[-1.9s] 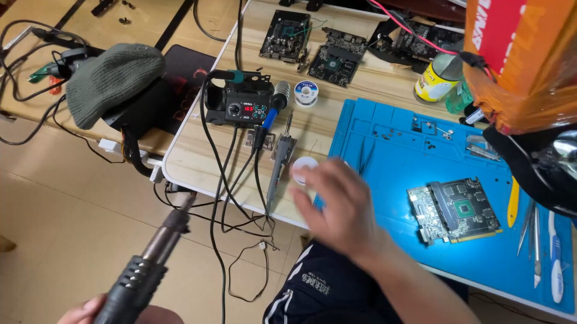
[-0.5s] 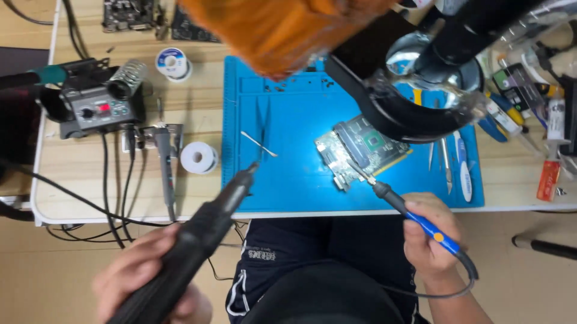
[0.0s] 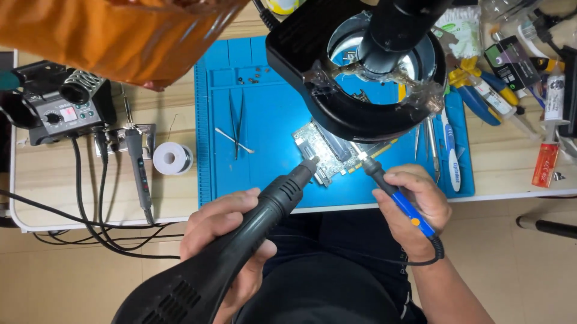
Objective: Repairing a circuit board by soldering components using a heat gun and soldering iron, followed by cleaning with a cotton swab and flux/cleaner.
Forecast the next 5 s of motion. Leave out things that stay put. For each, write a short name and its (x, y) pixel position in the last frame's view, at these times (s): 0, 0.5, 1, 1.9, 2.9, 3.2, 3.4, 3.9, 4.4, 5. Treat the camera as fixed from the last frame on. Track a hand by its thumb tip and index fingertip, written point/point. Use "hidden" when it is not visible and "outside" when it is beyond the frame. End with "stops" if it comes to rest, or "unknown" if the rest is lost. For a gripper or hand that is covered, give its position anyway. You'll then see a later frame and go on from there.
black hot air gun: (221, 257) (234, 243) (244, 216) (259, 206) (265, 198) stops
blue-handled soldering iron: (392, 192) (390, 186) (383, 192) (377, 199) (375, 194) stops
left hand: (272, 244)/(236, 219) (291, 219)/(263, 191) (295, 208)/(270, 177) (304, 199)/(282, 169) (307, 193)/(286, 166) (308, 194)/(284, 164) stops
right hand: (374, 190)/(386, 180) (377, 187)/(382, 174) (367, 188)/(369, 181) (361, 195)/(365, 186) stops

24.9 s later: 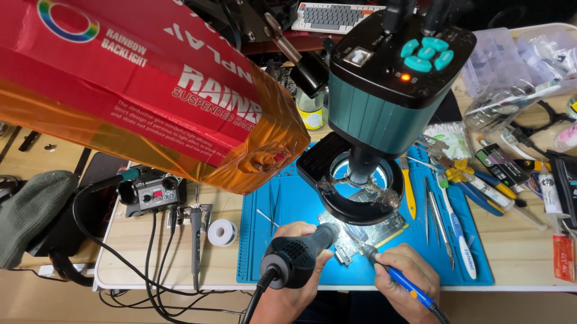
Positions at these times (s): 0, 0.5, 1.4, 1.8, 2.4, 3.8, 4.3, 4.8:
black hot air gun: (298, 254) (297, 255) (296, 256) (296, 256) (294, 256) (292, 257) (281, 266) (229, 298)
blue-handled soldering iron: (386, 265) (386, 265) (386, 265) (386, 265) (386, 265) (386, 265) (394, 267) (402, 264)
left hand: (329, 253)/(312, 229) (329, 254)/(312, 231) (327, 254)/(312, 232) (327, 253)/(312, 232) (325, 254)/(311, 232) (324, 255)/(309, 234) (315, 259)/(303, 239) (263, 285)/(248, 269)
right hand: (374, 264)/(376, 259) (374, 264)/(377, 259) (374, 264)/(377, 259) (374, 264)/(376, 258) (375, 264)/(377, 258) (374, 265)/(377, 258) (383, 266)/(387, 257) (390, 265)/(397, 252)

